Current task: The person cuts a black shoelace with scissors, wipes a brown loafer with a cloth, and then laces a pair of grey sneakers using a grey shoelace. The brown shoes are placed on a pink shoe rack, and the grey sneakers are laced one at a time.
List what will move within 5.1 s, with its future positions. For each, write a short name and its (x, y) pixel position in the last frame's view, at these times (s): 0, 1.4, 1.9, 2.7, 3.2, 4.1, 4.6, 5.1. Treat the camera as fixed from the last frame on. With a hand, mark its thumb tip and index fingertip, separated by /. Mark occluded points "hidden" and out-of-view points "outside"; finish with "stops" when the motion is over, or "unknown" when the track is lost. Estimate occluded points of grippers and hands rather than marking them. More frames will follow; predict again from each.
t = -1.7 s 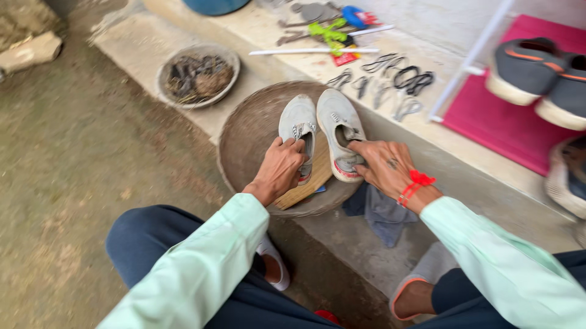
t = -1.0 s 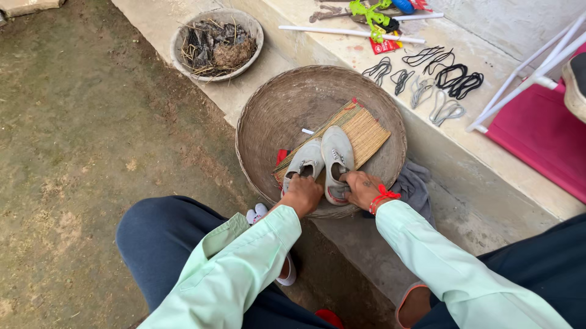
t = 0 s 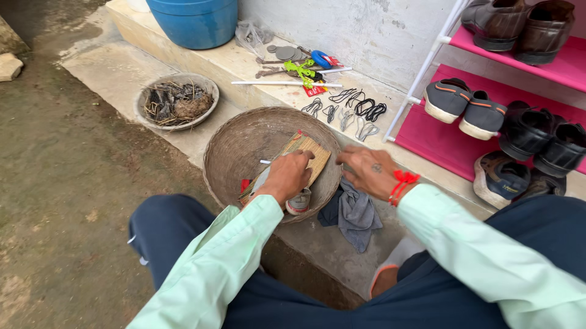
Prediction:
grey sneaker: (299, 199) (299, 199) (299, 199) (299, 199) (299, 199) (299, 199) (299, 199) (294, 186)
grey shoelace: (366, 130) (366, 130) (366, 130) (358, 118) (308, 132) (297, 165) (331, 142) (338, 129)
left hand: (310, 170)/(311, 158) (298, 148)/(296, 133) (294, 169)/(294, 162) (302, 151)/(303, 146) (302, 136)/(302, 135) (289, 141)/(292, 144) (320, 158)/(323, 159) (291, 177)/(292, 181)
right hand: (345, 173)/(340, 162) (340, 141)/(339, 134) (345, 135)/(346, 133) (357, 115)/(359, 114) (317, 115)/(317, 118) (310, 132)/(308, 137) (346, 90)/(341, 86) (367, 59)/(363, 59)

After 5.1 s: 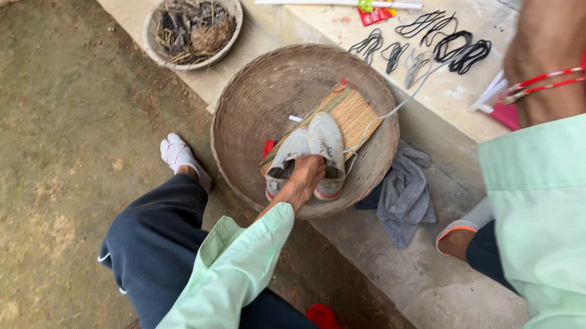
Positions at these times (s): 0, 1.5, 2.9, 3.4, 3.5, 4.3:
grey sneaker: (327, 154) (354, 82) (336, 51) (337, 45) (339, 46) (344, 45)
grey shoelace: (394, 111) (361, 178) (365, 122) (354, 116) (355, 115) (336, 146)
left hand: (320, 156)/(323, 157) (306, 91)/(335, 82) (311, 83)/(316, 54) (314, 70)/(320, 58) (314, 70)/(321, 59) (330, 72)/(335, 54)
right hand: outside (393, 9)/outside (372, 59)/(368, 44) (365, 48)/(362, 32) (367, 47)/(364, 30) (353, 68)/(347, 54)

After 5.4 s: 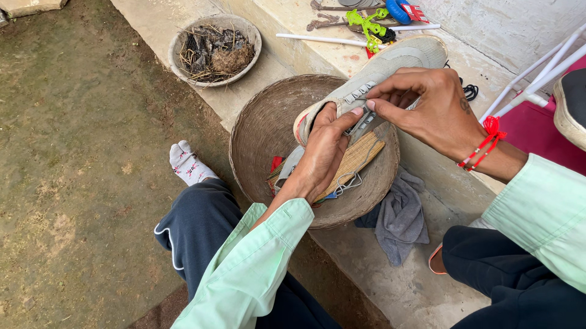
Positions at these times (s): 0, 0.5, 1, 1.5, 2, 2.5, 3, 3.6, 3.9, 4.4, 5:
grey sneaker: (366, 90) (365, 92) (360, 113) (359, 117) (361, 129) (364, 109) (367, 97) (342, 83) (335, 85) (349, 98) (367, 114)
grey shoelace: (353, 178) (352, 177) (351, 182) (352, 182) (371, 122) (367, 118) (365, 136) (376, 127) (391, 118) (387, 135) (401, 129)
left hand: (358, 109)/(362, 97) (360, 111)/(364, 101) (371, 123)/(375, 111) (373, 125)/(379, 111) (378, 133)/(378, 122) (359, 115)/(366, 108) (344, 109)/(352, 104) (315, 99)/(325, 93) (308, 97)/(317, 93) (327, 101)/(336, 102) (354, 127)/(356, 115)
right hand: (374, 103)/(370, 95) (371, 104)/(371, 95) (364, 109)/(356, 93) (361, 112)/(355, 102) (337, 95)/(329, 83) (385, 93)/(387, 89) (377, 129)/(381, 125) (419, 164)/(424, 151) (470, 127)/(449, 122) (433, 68)/(426, 41) (433, 47)/(416, 43)

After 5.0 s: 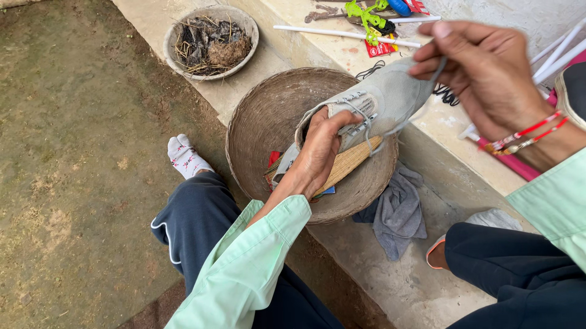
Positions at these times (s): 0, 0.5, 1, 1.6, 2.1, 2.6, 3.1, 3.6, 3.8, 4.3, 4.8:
grey sneaker: (368, 105) (350, 98) (363, 101) (352, 107) (352, 121) (369, 109) (353, 144) (359, 99) (355, 94) (354, 83) (356, 81)
grey shoelace: (403, 121) (415, 103) (372, 130) (400, 153) (377, 144) (363, 150) (390, 171) (367, 183) (355, 180) (360, 127) (351, 133)
left hand: (354, 119)/(357, 106) (337, 109)/(335, 99) (352, 106)/(354, 100) (344, 98)/(352, 99) (340, 97)/(361, 101) (359, 112)/(363, 109) (389, 140)/(385, 134) (340, 101)/(354, 98) (341, 101)/(343, 96) (344, 109)/(342, 100) (343, 109)/(343, 103)
right hand: (437, 33)/(419, 30) (562, 12)/outside (375, 139)/(356, 122) (398, 83)/(394, 76) (390, 102)/(376, 92) (379, 153)/(376, 141) (343, 118)/(348, 111) (422, 52)/(407, 54) (429, 50)/(418, 56) (372, 119)/(361, 116) (361, 116)/(353, 127)

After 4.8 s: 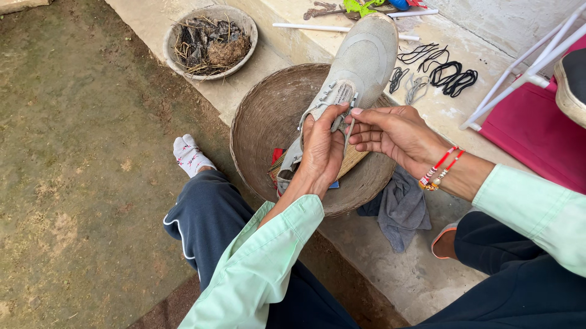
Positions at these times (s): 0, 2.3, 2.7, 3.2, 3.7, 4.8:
grey sneaker: (353, 78) (369, 112) (363, 111) (369, 111) (361, 113) (365, 112)
grey shoelace: (350, 130) (377, 160) (371, 139) (379, 121) (371, 137) (395, 97)
left hand: (341, 106)/(340, 100) (359, 131)/(356, 116) (360, 131)/(356, 115) (357, 131)/(354, 118) (357, 130)/(352, 116) (340, 120)/(348, 116)
right hand: (358, 112)/(351, 123) (416, 45)/(414, 38) (381, 123)/(380, 106) outside/(449, 0) (388, 122)/(383, 113) (465, 21)/(452, 39)

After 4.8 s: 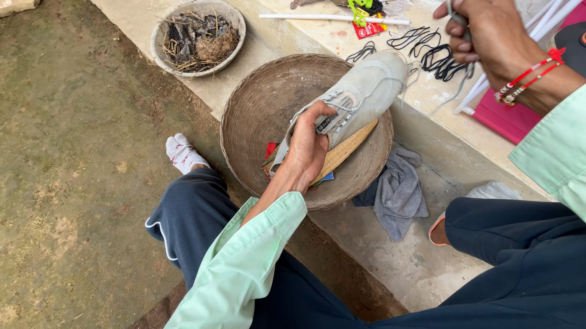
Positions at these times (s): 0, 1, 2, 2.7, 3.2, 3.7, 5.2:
grey sneaker: (355, 99) (356, 103) (357, 105) (355, 116) (357, 118) (356, 120) (351, 131)
grey shoelace: (385, 82) (359, 119) (387, 150) (372, 136) (374, 142) (376, 144) (373, 150)
left hand: (329, 108)/(338, 104) (337, 115)/(336, 107) (338, 112)/(338, 108) (340, 110)/(349, 108) (343, 109)/(350, 109) stops
right hand: outside/(441, 18) (406, 57)/(404, 46) (449, 6)/(439, 6) (374, 98)/(372, 89) (379, 97)/(376, 89) (367, 103)/(367, 92) (362, 107)/(361, 100)

